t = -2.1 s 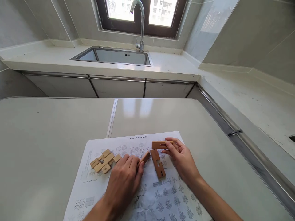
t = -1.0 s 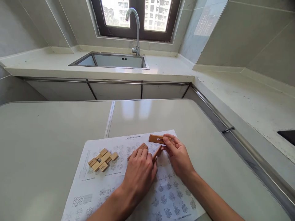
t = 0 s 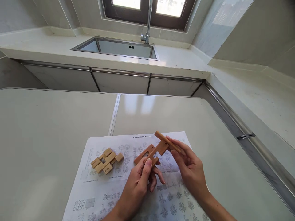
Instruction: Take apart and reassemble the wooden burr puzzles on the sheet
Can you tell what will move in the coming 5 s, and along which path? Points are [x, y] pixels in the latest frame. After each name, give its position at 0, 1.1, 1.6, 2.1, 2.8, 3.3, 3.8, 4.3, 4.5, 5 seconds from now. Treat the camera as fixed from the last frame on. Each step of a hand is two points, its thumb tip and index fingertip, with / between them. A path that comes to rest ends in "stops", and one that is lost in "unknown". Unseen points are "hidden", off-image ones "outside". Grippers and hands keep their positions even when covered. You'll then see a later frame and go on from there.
brown slotted wooden slat: [168, 142] [165, 146] [165, 145] [165, 146] [164, 146] [163, 147] stops
left hand: [154, 159]/[159, 168] [153, 158]/[155, 172] [153, 160]/[157, 173] [153, 160]/[158, 172] [154, 159]/[156, 173] [154, 159]/[159, 172] [154, 159]/[159, 172] [154, 159]/[160, 171] [154, 160]/[159, 173] [155, 161]/[159, 173]
right hand: [174, 150]/[170, 140] [171, 156]/[167, 146] [172, 157]/[167, 149] [173, 160]/[169, 152] [171, 161]/[168, 154] [172, 160]/[168, 154] [172, 160]/[168, 153] [171, 160]/[168, 153] stops

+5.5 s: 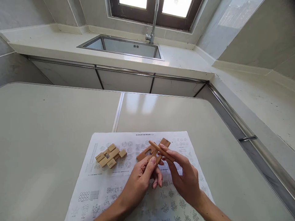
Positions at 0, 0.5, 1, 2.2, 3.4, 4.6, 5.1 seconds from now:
brown slotted wooden slat: [161, 150] [161, 152] [163, 153] [161, 157] [155, 154] [152, 150] [154, 151]
brown wooden slat with side notch: [159, 152] [159, 156] [160, 157] [160, 158] [154, 159] stops
reddish-brown slotted wooden slat: [146, 153] [146, 153] [146, 153] [146, 153] [146, 153] [174, 152] [174, 152]
left hand: [160, 156]/[163, 168] [164, 161]/[164, 173] [165, 164]/[164, 176] [164, 164]/[164, 180] [156, 158]/[158, 179] [152, 153]/[157, 167] [153, 154]/[158, 168]
right hand: [170, 161]/[169, 153] [170, 159]/[165, 152] [168, 159]/[165, 152] [168, 162]/[165, 158] [157, 166]/[149, 151] [178, 145]/[173, 154] [176, 150]/[169, 149]

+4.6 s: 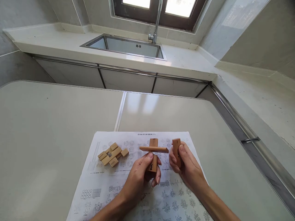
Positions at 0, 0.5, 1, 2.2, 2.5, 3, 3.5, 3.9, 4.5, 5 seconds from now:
brown slotted wooden slat: [154, 149] [156, 150] [158, 153] [166, 160] [167, 160] [168, 162] [168, 152] [184, 136] stops
brown wooden slat with side notch: [153, 157] [154, 157] [159, 160] [163, 161] [162, 161] [164, 159] [165, 159] [184, 136] stops
reddish-brown slotted wooden slat: [177, 152] [177, 152] [173, 157] [156, 158] [156, 157] [155, 160] [158, 152] [182, 133] [183, 132] [186, 137]
left hand: [154, 152]/[159, 166] [155, 153]/[160, 167] [159, 156]/[163, 175] [168, 173]/[167, 188] [168, 173]/[166, 188] [166, 171]/[166, 186] [162, 164]/[162, 185] [169, 170]/[161, 185] [169, 173]/[159, 184] [150, 180]/[143, 185]
right hand: [180, 145]/[175, 153] [178, 150]/[171, 149] [176, 156]/[168, 155] [169, 160]/[169, 161] [169, 161]/[169, 161] [169, 162]/[169, 164] [171, 159]/[167, 171] [185, 140]/[188, 151] [185, 139]/[184, 140] [172, 151]/[170, 153]

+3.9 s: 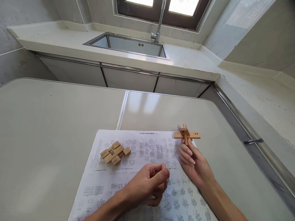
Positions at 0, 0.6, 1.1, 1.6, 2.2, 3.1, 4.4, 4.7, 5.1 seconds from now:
light notched wooden block marked 1: [110, 149] [110, 149] [110, 149] [109, 150] [119, 156] [138, 163] [149, 172] [149, 173] [150, 174]
light notched wooden block marked 2: [114, 153] [114, 153] [114, 153] [114, 153] [125, 156] [149, 155] stops
light notched wooden block marked 3: [121, 155] [121, 155] [121, 155] [121, 155] [131, 159] [158, 167] [161, 170] [150, 174] [151, 170]
left hand: [171, 169]/[163, 183] [171, 171]/[161, 182] [152, 179]/[145, 183] [116, 169]/[108, 148] [126, 169]/[129, 144] [146, 180]/[143, 149] [157, 197]/[151, 158] [158, 202]/[152, 160] [157, 201]/[152, 160]
right hand: [187, 140]/[190, 151] [188, 139]/[186, 140] [174, 150]/[172, 152] [169, 157]/[167, 160] [165, 162]/[165, 166] [156, 179]/[158, 155] [171, 174]/[157, 169] [156, 182]/[150, 171] [159, 176]/[162, 171]

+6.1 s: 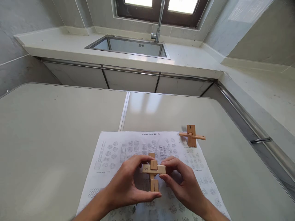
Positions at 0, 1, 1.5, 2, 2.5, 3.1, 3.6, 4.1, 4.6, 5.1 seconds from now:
light notched wooden block marked 1: [154, 176] [154, 178] [154, 178] [143, 157] [146, 161] [153, 172] [154, 175] [155, 182] [155, 179] [157, 180]
light notched wooden block marked 2: [152, 156] [152, 156] [152, 156] [152, 166] [158, 168] [161, 176] [159, 177] [155, 175] [156, 177] [159, 184]
light notched wooden block marked 3: [154, 169] [154, 170] [154, 170] [142, 151] [145, 155] [149, 166] [149, 169] [149, 172] [154, 170] [155, 178]
left hand: [159, 198]/[153, 164] [159, 200]/[155, 165] [159, 198]/[155, 164] [150, 168]/[141, 147] [154, 174]/[146, 151] [158, 191]/[151, 163] [160, 195]/[151, 166] [162, 204]/[156, 170] [162, 201]/[155, 164] [160, 194]/[161, 168]
right hand: [162, 174]/[163, 169] [163, 174]/[164, 172] [162, 174]/[164, 172] [158, 179]/[152, 165] [159, 176]/[158, 168] [163, 179]/[162, 175] [163, 179]/[158, 177] [161, 183]/[155, 181] [165, 175]/[161, 168] [163, 177]/[162, 184]

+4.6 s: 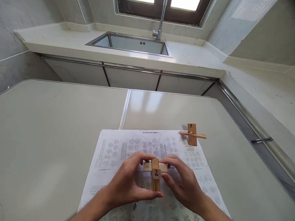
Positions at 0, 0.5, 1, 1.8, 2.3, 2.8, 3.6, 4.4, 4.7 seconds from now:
light notched wooden block marked 1: [156, 176] [157, 177] [167, 157] [179, 139] stops
light notched wooden block marked 2: [156, 174] [159, 181] [168, 157] [179, 139] stops
light notched wooden block marked 3: [155, 167] [155, 175] [167, 156] [179, 139] stops
left hand: [162, 197]/[156, 162] [160, 190]/[162, 166] [157, 182]/[155, 150] [156, 176]/[156, 156] [154, 172]/[157, 159] [152, 169]/[156, 171] stops
right hand: [165, 172]/[161, 165] [163, 174]/[162, 181] [174, 154]/[170, 168] [181, 143]/[181, 148] [177, 146]/[173, 150] [172, 151]/[173, 157] stops

